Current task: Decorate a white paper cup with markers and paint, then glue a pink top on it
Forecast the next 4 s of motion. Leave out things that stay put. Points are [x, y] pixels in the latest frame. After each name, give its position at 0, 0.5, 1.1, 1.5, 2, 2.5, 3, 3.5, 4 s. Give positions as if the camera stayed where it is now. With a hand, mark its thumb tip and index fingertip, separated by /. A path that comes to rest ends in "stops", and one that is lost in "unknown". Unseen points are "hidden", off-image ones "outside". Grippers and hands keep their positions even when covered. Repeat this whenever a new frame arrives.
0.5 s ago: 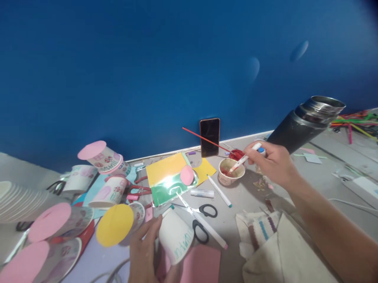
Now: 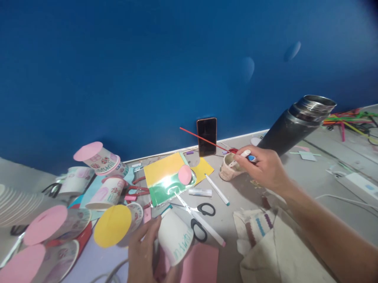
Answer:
white paper cup with green drawing: hidden [176, 230] [176, 239] [176, 240] [175, 240] [177, 241] [176, 241] [175, 239] [177, 237]
white marker with blue end: [250, 158] [279, 150] [244, 249] [239, 248] [246, 236] [238, 251] [241, 247] [245, 235] [245, 236]
white marker with orange tip: [240, 158] [255, 156] [219, 245] [214, 246] [220, 235] [212, 248] [215, 244] [220, 234] [219, 235]
right hand: [236, 154]/[238, 160] [251, 147]/[252, 152] [219, 240]/[212, 252] [216, 241]/[211, 253] [219, 231]/[216, 234] [214, 249]/[207, 253] [216, 243]/[211, 247] [219, 231]/[216, 233] [219, 233]/[215, 236]

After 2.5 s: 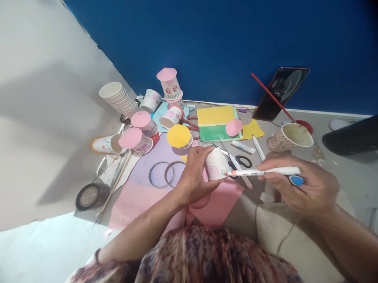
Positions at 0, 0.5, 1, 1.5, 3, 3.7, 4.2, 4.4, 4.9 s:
white paper cup with green drawing: [217, 164] [217, 163] [218, 161] [220, 161] [220, 160] stops
white marker with blue end: [294, 179] [300, 178] [307, 173] [306, 174] [321, 169] [324, 169] [329, 167] [320, 168] [329, 169]
white marker with orange tip: [263, 171] [267, 170] [273, 166] [273, 167] [282, 163] [284, 163] [288, 161] [283, 164] [288, 162]
left hand: [220, 178]/[216, 150] [222, 177]/[216, 149] [225, 175]/[215, 149] [222, 175]/[214, 149] [217, 175]/[215, 147] [230, 177]/[215, 148] stops
right hand: [262, 173]/[258, 172] [267, 170]/[264, 170] [273, 164]/[269, 164] [272, 166]/[268, 165] [285, 158]/[281, 161] [285, 158]/[281, 161] [291, 157]/[287, 159] [287, 158]/[283, 163] [290, 156]/[287, 159]

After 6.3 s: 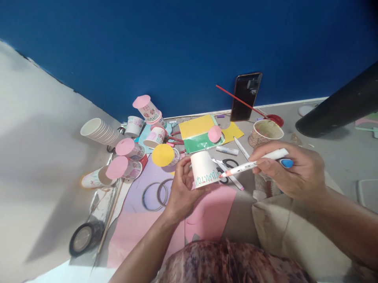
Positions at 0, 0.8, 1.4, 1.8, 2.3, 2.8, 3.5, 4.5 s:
white paper cup with green drawing: [204, 170] [201, 168] [200, 170] [199, 169] [198, 170] [197, 170] [213, 179] [206, 173]
white marker with blue end: [283, 163] [295, 161] [295, 162] [295, 161] [293, 165] [292, 166] [244, 172] [296, 172]
white marker with orange tip: [254, 164] [259, 161] [259, 163] [259, 163] [258, 164] [257, 165] [226, 157] [262, 169]
left hand: [214, 188]/[192, 159] [210, 190]/[191, 158] [212, 192]/[195, 159] [211, 192]/[197, 160] [209, 194]/[207, 170] [209, 192]/[207, 167] [227, 205]/[204, 164] [205, 191]/[198, 161]
right hand: [256, 158]/[254, 164] [260, 156]/[257, 159] [260, 158]/[258, 160] [259, 157]/[257, 163] [255, 160]/[253, 164] [254, 162]/[254, 168] [223, 199]/[215, 163] [263, 165]/[255, 165]

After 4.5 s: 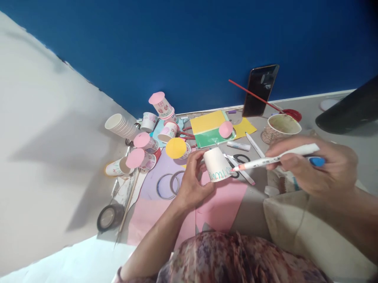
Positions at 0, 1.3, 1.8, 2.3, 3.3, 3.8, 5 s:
white marker with blue end: [314, 161] [303, 167] [307, 165] [317, 163] [325, 167] stops
white marker with orange tip: [276, 159] [270, 164] [274, 162] [279, 159] [283, 163] stops
left hand: [216, 182]/[209, 153] [219, 185]/[208, 157] [222, 184]/[208, 157] stops
right hand: [277, 155]/[269, 155] [269, 162]/[264, 165] [271, 160]/[267, 165] [277, 155]/[273, 159] [284, 161]/[279, 167] [285, 160]/[281, 166] [287, 163]/[280, 172]

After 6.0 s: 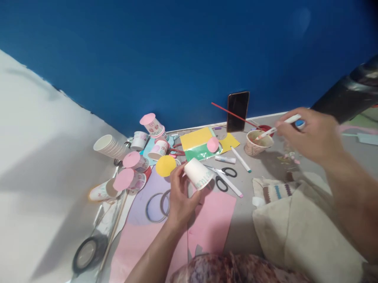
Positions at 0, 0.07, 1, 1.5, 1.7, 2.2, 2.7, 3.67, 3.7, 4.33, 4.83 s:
white paper cup with green drawing: [198, 175] [194, 175] [196, 177] [211, 185] [219, 180] [206, 185] [207, 178] [196, 175] [195, 175] [194, 174] [160, 167]
white marker with blue end: [298, 123] [289, 126] [249, 159] [225, 178] [232, 188] [249, 170] [243, 188] [231, 160] [231, 160] [237, 172] [237, 172]
white marker with orange tip: [278, 127] [271, 130] [259, 134] stops
left hand: [201, 188]/[185, 167] [200, 185]/[183, 167] [205, 189]/[184, 165] [219, 217]/[188, 171] [216, 220]/[192, 166] [210, 204]/[196, 170] [212, 190]/[202, 163] [198, 182]/[186, 165] [198, 182]/[186, 165] [196, 184]/[181, 167] [173, 178]/[145, 166]

